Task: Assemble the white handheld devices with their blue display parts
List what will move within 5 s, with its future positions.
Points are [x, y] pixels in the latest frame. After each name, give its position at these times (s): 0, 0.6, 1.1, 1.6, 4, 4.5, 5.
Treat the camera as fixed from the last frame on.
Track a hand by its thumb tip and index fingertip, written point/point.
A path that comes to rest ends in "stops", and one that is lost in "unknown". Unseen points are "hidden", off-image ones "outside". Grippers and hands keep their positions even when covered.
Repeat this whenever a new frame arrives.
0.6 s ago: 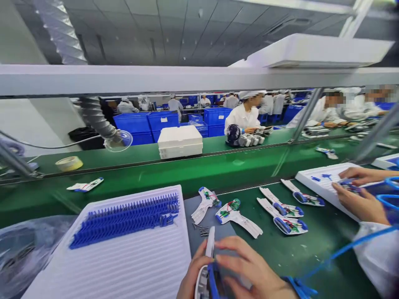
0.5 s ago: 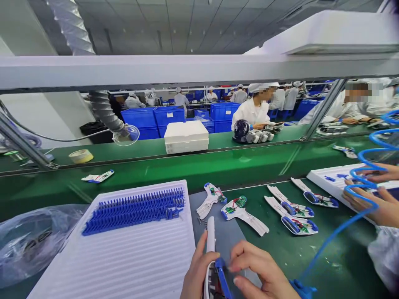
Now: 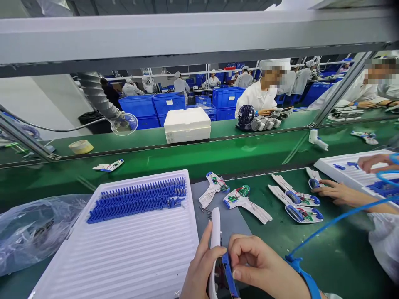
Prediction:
white handheld device with blue display: [219, 257] [218, 257] [218, 257] [215, 257] [327, 182] stops
white handheld device with blue display: [246, 202] [246, 202] [246, 202] [246, 202] [228, 240] [222, 239] [221, 249]
left hand: [230, 283]/[231, 256] [227, 288]/[226, 251] outside/[228, 250] [237, 284]/[224, 249] unknown
right hand: [231, 272]/[236, 273] [239, 262]/[241, 267] [232, 259]/[223, 256] [224, 262]/[221, 263] [245, 247]/[233, 227] [229, 276]/[220, 258] [239, 269]/[231, 262]

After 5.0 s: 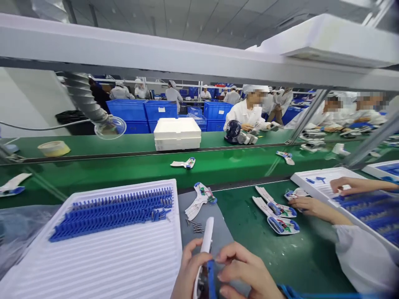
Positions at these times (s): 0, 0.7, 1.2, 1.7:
white handheld device with blue display: [205, 264] [200, 260] [197, 253] [206, 262]
left hand: [218, 282]/[215, 260] outside/[212, 260] [207, 273]/[204, 251] unknown
right hand: [222, 286]/[214, 278] [212, 273]/[215, 277] [216, 274]/[213, 273] [220, 277]/[221, 279]

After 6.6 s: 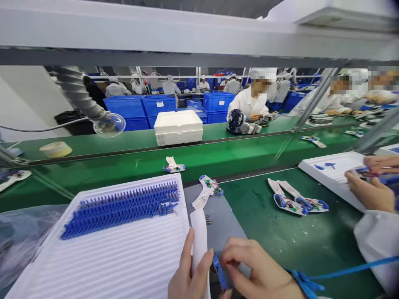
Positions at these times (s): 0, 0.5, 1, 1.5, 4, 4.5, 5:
white handheld device with blue display: [203, 256] [208, 259] [208, 257] [212, 258] [300, 168] [300, 168] hidden
white handheld device with blue display: [173, 166] [173, 166] [173, 166] [173, 166] [222, 180] [196, 229] [211, 274]
left hand: [219, 284]/[209, 253] [223, 285]/[214, 253] [219, 279]/[213, 252] [221, 271]/[212, 241] unknown
right hand: [231, 267]/[224, 276] [236, 268]/[236, 277] [233, 266]/[231, 277] [241, 270]/[242, 272] [231, 179]/[229, 174] [215, 257]/[207, 249] [227, 273]/[207, 260]

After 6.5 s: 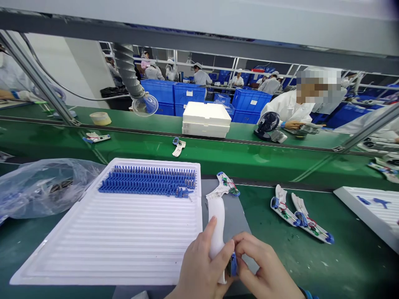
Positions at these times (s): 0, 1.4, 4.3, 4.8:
white handheld device with blue display: [219, 241] [222, 250] hidden hidden
left hand: [226, 267]/[232, 241] [233, 283]/[232, 244] unknown
right hand: [239, 261]/[241, 268] [233, 266]/[225, 257] [235, 214]/[228, 209] [349, 246]/[331, 233]

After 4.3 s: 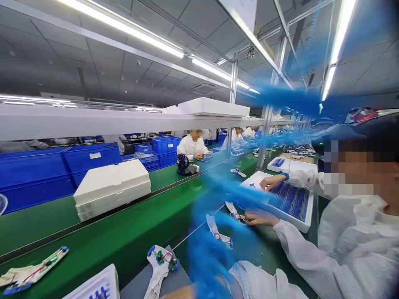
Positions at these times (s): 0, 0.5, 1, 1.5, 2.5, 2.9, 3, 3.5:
right hand: outside [235, 255]/[227, 250] outside outside outside outside outside outside

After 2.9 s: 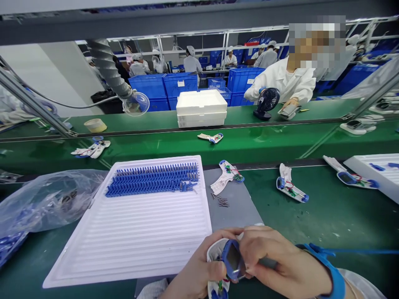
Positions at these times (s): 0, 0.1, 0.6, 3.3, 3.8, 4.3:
white handheld device with blue display: [224, 264] [229, 256] [223, 236] [347, 191] stops
white handheld device with blue display: [211, 138] [211, 138] [211, 138] [289, 287] [232, 279] [223, 275]
left hand: [225, 274]/[238, 243] [229, 285]/[237, 239] [250, 290]/[220, 222] unknown
right hand: [252, 264]/[251, 270] [259, 261]/[257, 263] [239, 246]/[233, 244] outside/[238, 282] [257, 285]/[237, 271] [255, 277]/[244, 271]

